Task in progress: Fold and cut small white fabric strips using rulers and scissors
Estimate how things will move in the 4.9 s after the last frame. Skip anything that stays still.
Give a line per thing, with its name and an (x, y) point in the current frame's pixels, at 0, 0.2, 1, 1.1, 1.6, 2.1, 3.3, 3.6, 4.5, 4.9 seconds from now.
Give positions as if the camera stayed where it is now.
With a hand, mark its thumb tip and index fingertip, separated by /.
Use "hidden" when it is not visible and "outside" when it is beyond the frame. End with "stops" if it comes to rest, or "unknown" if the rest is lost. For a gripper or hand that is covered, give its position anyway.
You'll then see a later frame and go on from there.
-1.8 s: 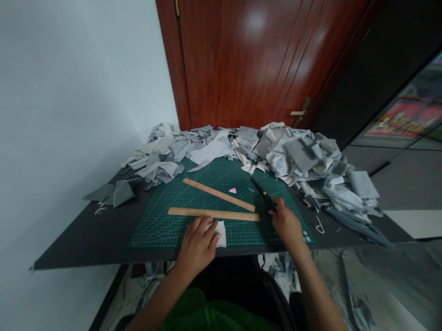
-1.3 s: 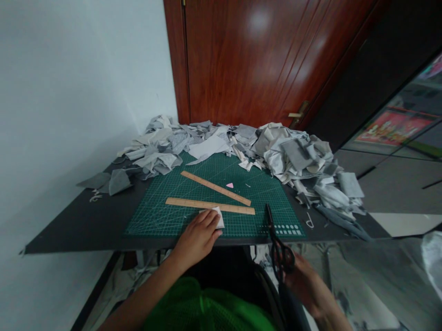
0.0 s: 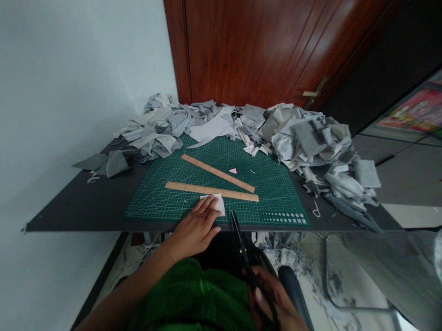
black scissors: (246, 261) (244, 261) (240, 257) (240, 257) (238, 253) (239, 254) (237, 256) (237, 257) (237, 256) (238, 253)
left hand: (217, 227)/(220, 217) (219, 230)/(221, 214) (225, 246)/(224, 204) stops
right hand: (254, 290)/(244, 273) (249, 288)/(244, 273) (246, 283)/(239, 271) (244, 282)/(238, 270) (242, 280)/(237, 258) (240, 282)/(236, 259) (239, 285)/(233, 261) (240, 285)/(235, 262) (240, 285)/(234, 262) (241, 274)/(237, 259)

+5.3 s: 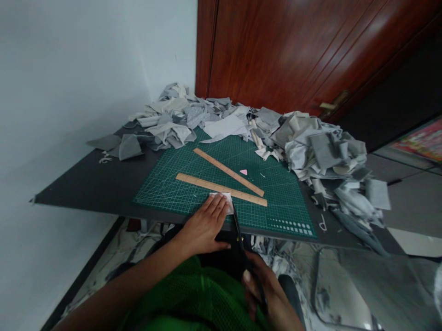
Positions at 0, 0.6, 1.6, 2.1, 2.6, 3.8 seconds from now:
left hand: (232, 248)/(230, 204) (232, 250)/(229, 204) (231, 250)/(229, 204) (231, 251)/(229, 204) (231, 251)/(230, 204) (228, 239)/(227, 207)
right hand: (245, 269)/(239, 253) (242, 268)/(239, 251) (240, 275)/(238, 254) (238, 275)/(236, 252) (240, 277)/(234, 254) (249, 263)/(243, 248)

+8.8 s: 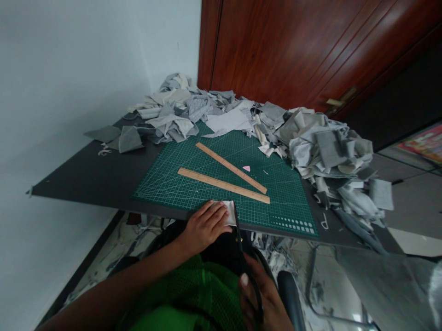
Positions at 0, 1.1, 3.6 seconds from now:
left hand: (231, 229)/(230, 215) (230, 230)/(232, 215) (223, 196)/(228, 197)

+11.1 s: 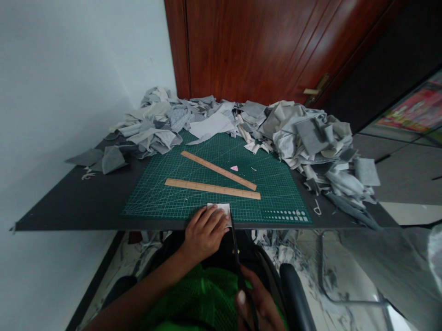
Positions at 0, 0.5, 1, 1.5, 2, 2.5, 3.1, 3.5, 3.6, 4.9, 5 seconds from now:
black scissors: (238, 260) (237, 260) (239, 259) (240, 251) (238, 247) (236, 246) (236, 247) (237, 247) (237, 247) (281, 239) (290, 233)
left hand: (227, 227)/(229, 219) (227, 227)/(230, 219) (231, 232)/(229, 211) (237, 242)/(228, 207) (236, 247)/(228, 208) (235, 252)/(228, 208) (235, 256)/(228, 209) (234, 260)/(229, 209) (234, 261)/(229, 209) (234, 233)/(227, 210) (233, 232)/(226, 209)
right hand: (237, 290)/(229, 270) (237, 290)/(229, 270) (243, 287)/(232, 273) (244, 270)/(238, 258) (241, 265)/(236, 252) (238, 266)/(233, 253) (238, 267)/(234, 253) (237, 267)/(234, 252) (237, 267)/(235, 252) (278, 248)/(273, 246) (284, 246)/(284, 239)

